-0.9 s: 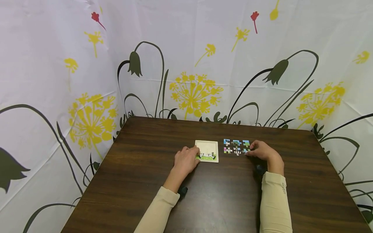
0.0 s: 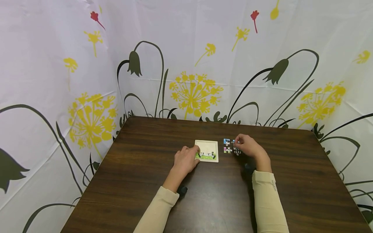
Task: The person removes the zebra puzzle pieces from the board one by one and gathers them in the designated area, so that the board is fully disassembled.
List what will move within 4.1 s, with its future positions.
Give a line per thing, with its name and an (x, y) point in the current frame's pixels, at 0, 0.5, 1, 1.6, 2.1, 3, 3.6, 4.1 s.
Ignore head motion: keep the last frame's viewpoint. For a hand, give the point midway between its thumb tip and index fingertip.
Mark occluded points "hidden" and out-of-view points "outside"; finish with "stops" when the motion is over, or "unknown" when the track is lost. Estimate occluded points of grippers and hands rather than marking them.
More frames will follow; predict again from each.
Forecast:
green corner puzzle piece: (199, 156) (199, 156) (199, 156) (199, 155) (199, 155) (223, 156) (227, 160) (227, 159)
right hand: (227, 144) (199, 152) (194, 153) (193, 153) (193, 150) (217, 151) (221, 156) (222, 159)

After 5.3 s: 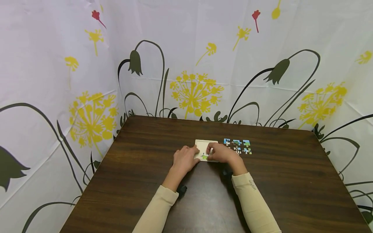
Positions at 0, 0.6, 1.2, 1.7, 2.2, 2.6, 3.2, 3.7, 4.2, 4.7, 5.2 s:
green edge puzzle piece with zebra legs: (205, 157) (205, 157) (205, 157) (206, 156) (215, 148) (233, 155) (238, 160) stops
right hand: (201, 156) (201, 156) (200, 155) (201, 153) (211, 147) (228, 153) (233, 156) (234, 160) (235, 152) (214, 153) (206, 155)

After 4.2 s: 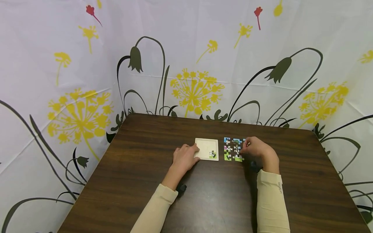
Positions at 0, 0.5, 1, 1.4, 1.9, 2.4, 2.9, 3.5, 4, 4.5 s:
green corner puzzle piece with zebra stripes: (213, 155) (213, 155) (213, 155) (213, 154) (213, 154) (223, 152) (246, 157) (250, 160) stops
right hand: (235, 151) (214, 151) (205, 153) (205, 152) (206, 149) (218, 147) (239, 153) (245, 154) (247, 158) (246, 157)

